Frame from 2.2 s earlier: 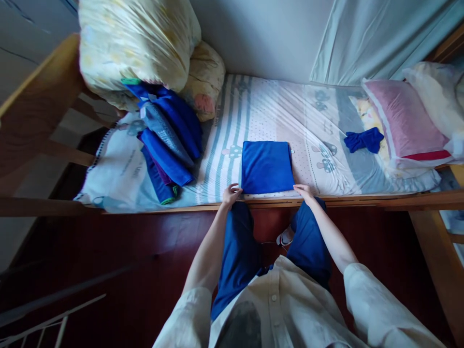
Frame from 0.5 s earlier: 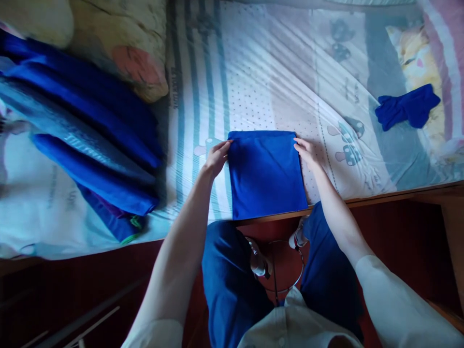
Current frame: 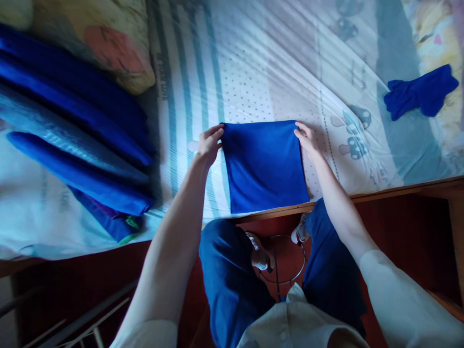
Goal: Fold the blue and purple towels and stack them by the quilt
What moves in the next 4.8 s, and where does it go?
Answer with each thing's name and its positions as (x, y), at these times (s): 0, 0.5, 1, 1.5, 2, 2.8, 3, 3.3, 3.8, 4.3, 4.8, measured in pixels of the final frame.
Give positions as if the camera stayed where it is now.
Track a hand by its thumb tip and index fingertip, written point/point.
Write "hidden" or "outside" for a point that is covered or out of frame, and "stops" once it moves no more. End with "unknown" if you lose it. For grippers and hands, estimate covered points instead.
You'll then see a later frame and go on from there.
left hand: (222, 127)/(223, 124) (249, 143)/(240, 127) (250, 168)/(241, 152) (245, 197)/(234, 183) (235, 208)/(235, 206) (234, 217)/(236, 211) (234, 214)/(237, 206) (234, 203)/(232, 200) (233, 196)/(232, 196) (233, 196)/(234, 196) (243, 206)/(246, 195)
right hand: (293, 126)/(294, 119) (277, 138)/(283, 121) (280, 160)/(285, 143) (303, 182)/(307, 168) (307, 196)/(306, 194) (310, 200)/(307, 197) (308, 199)/(306, 192) (305, 190)/(305, 187) (306, 186)/(306, 183) (306, 186)/(305, 183) (304, 191)/(301, 183)

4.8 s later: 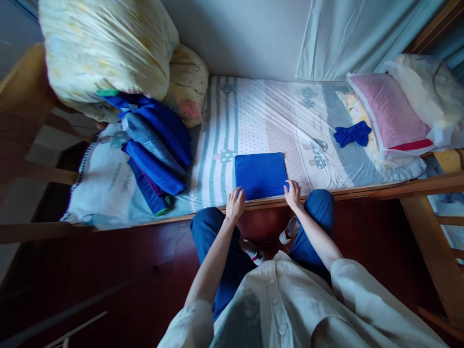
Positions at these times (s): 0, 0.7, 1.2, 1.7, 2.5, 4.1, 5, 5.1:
blue towel, folded short: (261, 175) (261, 175) (262, 182) (261, 179) (261, 182) stops
left hand: (243, 195)/(245, 189) (242, 199)/(248, 191) (239, 203)/(245, 194) (238, 192)/(237, 191) (238, 194)/(236, 194) (240, 204)/(247, 195) (237, 192)/(236, 192) (236, 192)/(235, 195)
right hand: (285, 187)/(283, 182) (285, 192)/(279, 187) (287, 196)/(281, 191) (284, 187)/(284, 185) (284, 189)/(284, 189) (285, 196)/(278, 191) (282, 185)/(283, 185) (282, 185)/(285, 189)

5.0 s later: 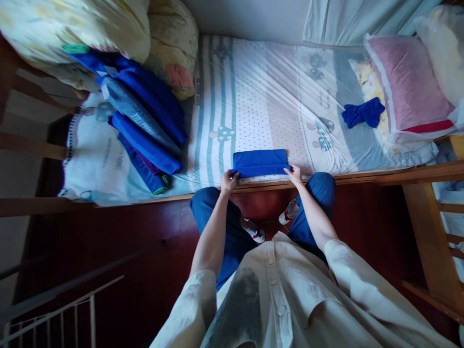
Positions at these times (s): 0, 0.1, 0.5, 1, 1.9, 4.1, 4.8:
blue towel, folded short: (261, 163) (261, 165) (261, 166) (260, 166) (261, 169) (261, 168) (247, 147)
left hand: (237, 173)/(236, 173) (236, 173)/(235, 176) (235, 173)/(235, 178) (234, 174)/(232, 168) (242, 183)/(247, 173) (239, 162)/(235, 165) (236, 138)/(234, 132)
right hand: (283, 167)/(285, 168) (283, 167)/(287, 171) (285, 167)/(291, 172) (289, 167)/(289, 164) (288, 177)/(281, 173) (283, 163)/(285, 166) (230, 149)/(234, 134)

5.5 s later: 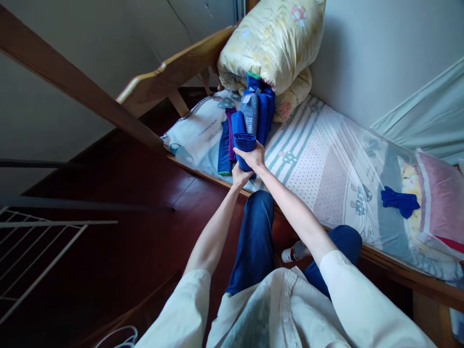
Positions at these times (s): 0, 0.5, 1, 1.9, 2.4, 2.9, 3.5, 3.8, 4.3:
long blue towel with white tag: (399, 201) (399, 201) (399, 201) (399, 201) (399, 201) (399, 201) (341, 209) (353, 214) (355, 251)
right hand: (232, 147)/(241, 143) (227, 145)/(236, 143) (228, 150)/(243, 139) (351, 215)/(352, 212) (373, 212)/(374, 211) (380, 195)/(375, 197) (324, 242)/(327, 231) (348, 254)/(343, 249) (339, 288)/(340, 282)

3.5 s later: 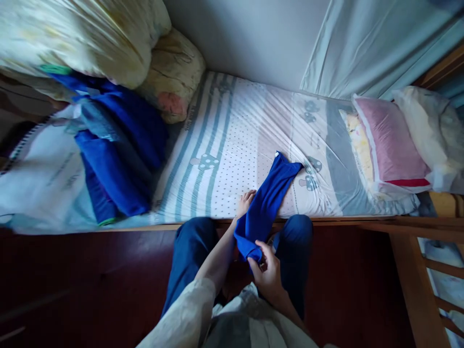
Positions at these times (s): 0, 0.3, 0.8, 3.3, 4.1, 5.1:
long blue towel with white tag: (267, 205) (273, 214) (254, 291) hidden (216, 244) (239, 183)
left hand: (255, 202)/(258, 196) (244, 255)/(246, 241) (223, 328)/(235, 321) unknown
right hand: (251, 257)/(253, 241) (272, 264)/(267, 260) (234, 342)/(232, 335) (404, 313)/(380, 277) (335, 201)/(338, 197) (308, 201)/(301, 199)

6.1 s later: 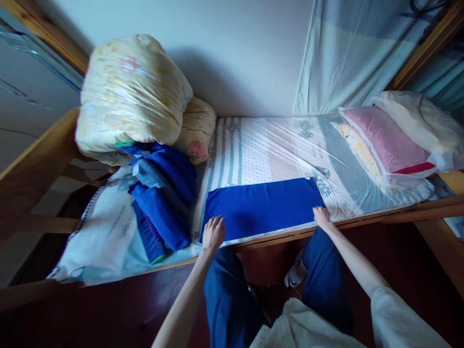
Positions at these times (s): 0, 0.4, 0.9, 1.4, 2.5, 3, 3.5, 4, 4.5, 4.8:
left hand: (222, 225)/(226, 219) (241, 224)/(239, 211) (241, 225)/(239, 212) (241, 225)/(239, 212) (240, 223)/(239, 211) (255, 211)/(257, 201) (212, 222)/(212, 210) (248, 204)/(251, 196) (225, 198)/(218, 190) (250, 212)/(248, 202)

